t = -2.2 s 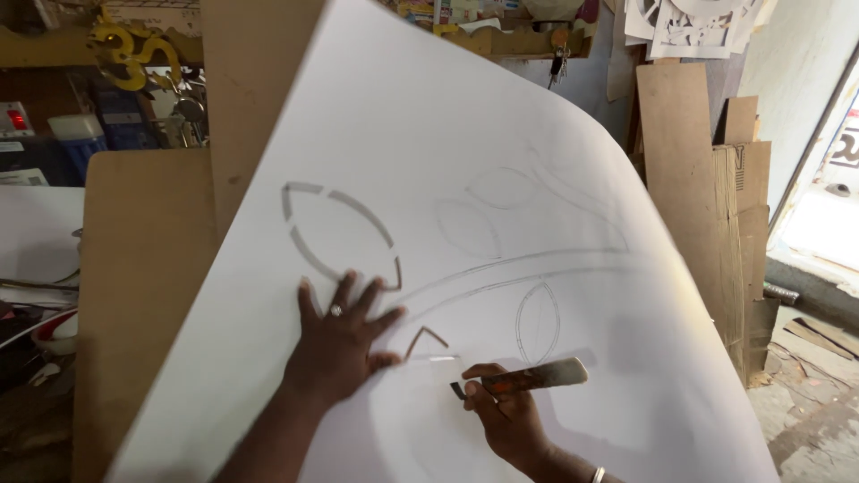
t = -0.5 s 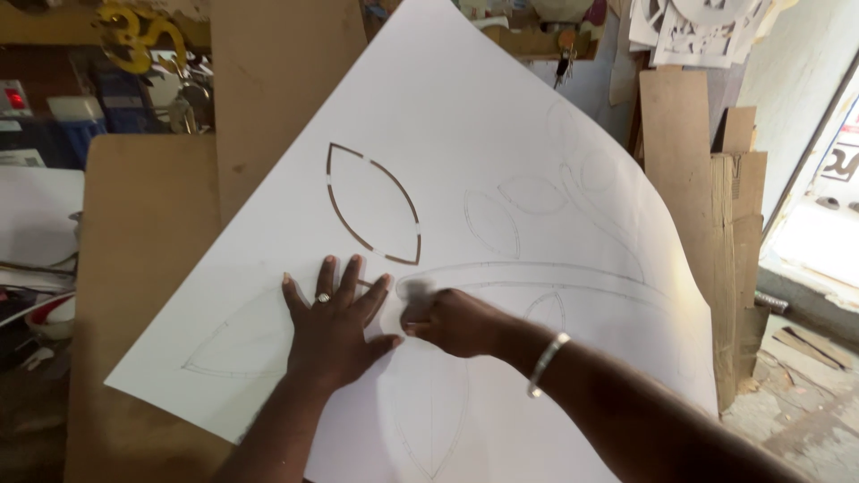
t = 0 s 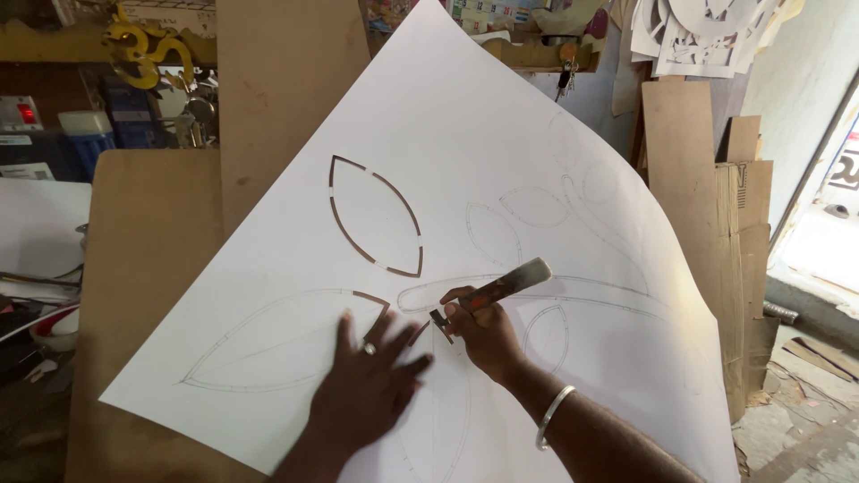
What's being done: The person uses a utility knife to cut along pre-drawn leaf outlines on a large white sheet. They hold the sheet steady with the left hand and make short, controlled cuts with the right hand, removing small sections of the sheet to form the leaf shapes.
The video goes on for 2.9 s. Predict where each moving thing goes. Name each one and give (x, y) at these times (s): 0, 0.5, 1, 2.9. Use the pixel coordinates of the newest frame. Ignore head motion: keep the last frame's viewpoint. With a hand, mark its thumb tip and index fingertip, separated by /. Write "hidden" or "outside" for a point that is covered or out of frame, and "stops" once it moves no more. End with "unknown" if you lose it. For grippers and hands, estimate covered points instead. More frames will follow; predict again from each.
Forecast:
flat metal utility knife: (494, 291) (511, 295) (517, 290) (523, 375)
left hand: (415, 382)/(424, 350) (434, 369)/(420, 324) (434, 433)/(434, 396) unknown
right hand: (447, 309)/(443, 307) (461, 297)/(454, 299) (479, 291)/(471, 295) (464, 376)/(460, 372)

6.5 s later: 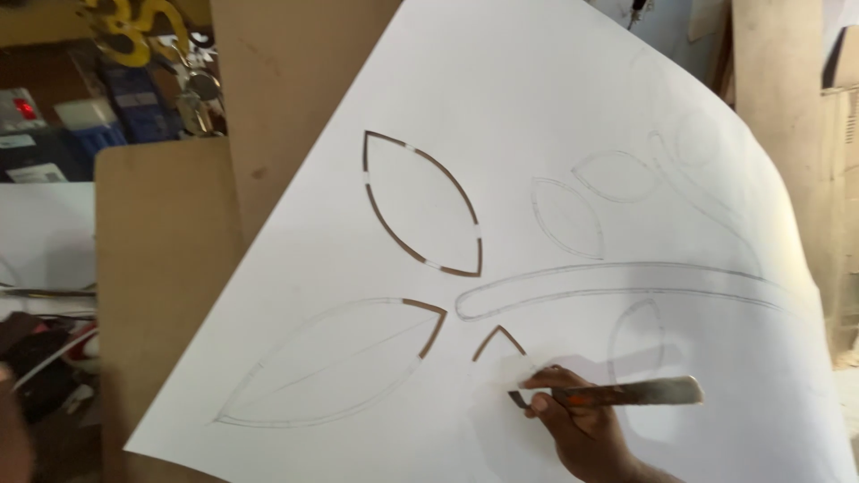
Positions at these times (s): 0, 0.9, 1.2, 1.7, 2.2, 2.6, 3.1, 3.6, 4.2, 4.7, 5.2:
large white sheet with leaf outlines: (517, 288) (530, 276) (532, 272) (520, 269) (518, 269) (517, 273) (519, 271) stops
flat metal utility knife: (608, 396) (608, 391) (568, 358) (500, 310) (504, 300) (527, 302) (503, 315) (491, 303) (465, 316) (499, 304) (618, 340)
right hand: (536, 398)/(526, 386) (535, 392)/(530, 381) (515, 371)/(510, 363) (474, 346)/(478, 346) (472, 345)/(477, 346) (482, 336)/(481, 338) (473, 349)/(477, 350) (467, 344)/(474, 350) (461, 347)/(475, 352) (481, 350)/(495, 353) (555, 339)/(548, 344)

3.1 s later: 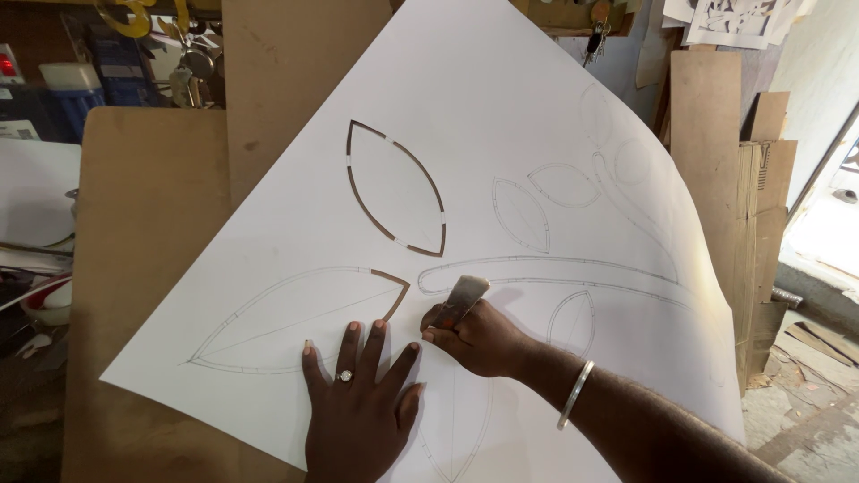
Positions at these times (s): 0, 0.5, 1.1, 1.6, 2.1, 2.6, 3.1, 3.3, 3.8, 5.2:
flat metal utility knife: (455, 305) (445, 293) (421, 304) (452, 295) (554, 332) (547, 332) (548, 330) (546, 330) (557, 348) (404, 341)
left hand: (418, 385)/(408, 343) (416, 386)/(407, 345) (417, 385)/(407, 341) (416, 387)/(407, 342) (425, 382)/(417, 333) (426, 380)/(416, 332) (429, 376)/(420, 327) (430, 376)/(420, 328) (430, 382)/(418, 333) (363, 416)/(336, 335)
right hand: (427, 334)/(431, 337) (421, 329)/(428, 336) (416, 331)/(429, 337) (434, 336)/(447, 341) (501, 331)/(495, 337) (501, 328)/(492, 333) (501, 326)/(495, 334) (501, 329)/(493, 336) (511, 347)/(504, 352) (392, 385)/(399, 382)

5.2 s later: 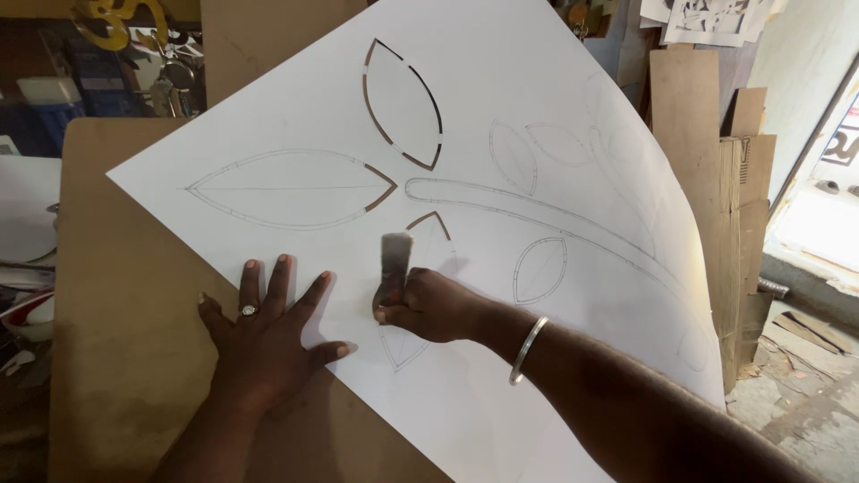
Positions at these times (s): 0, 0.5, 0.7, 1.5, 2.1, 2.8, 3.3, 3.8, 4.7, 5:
flat metal utility knife: (392, 275) (377, 292) (375, 295) (381, 270) (371, 289) (437, 263) (469, 309) (468, 313) (477, 294) (474, 296)
right hand: (380, 314)/(387, 317) (371, 328)/(387, 330) (369, 329)/(395, 329) (376, 317)/(390, 319) (368, 321)/(386, 321) (406, 309)/(414, 315) (431, 330)/(433, 341) (431, 334)/(433, 342) (439, 325)/(443, 334) (440, 324)/(443, 329)

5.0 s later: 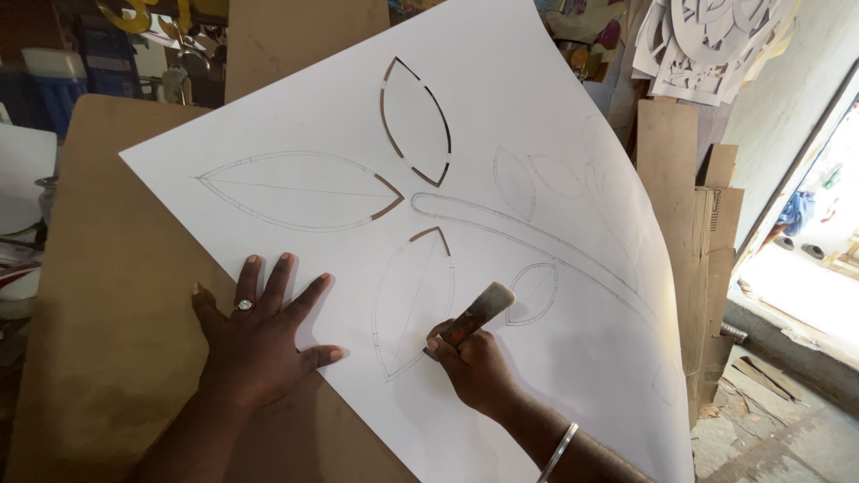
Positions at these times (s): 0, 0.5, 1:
flat metal utility knife: (471, 318) (446, 311) (487, 332)

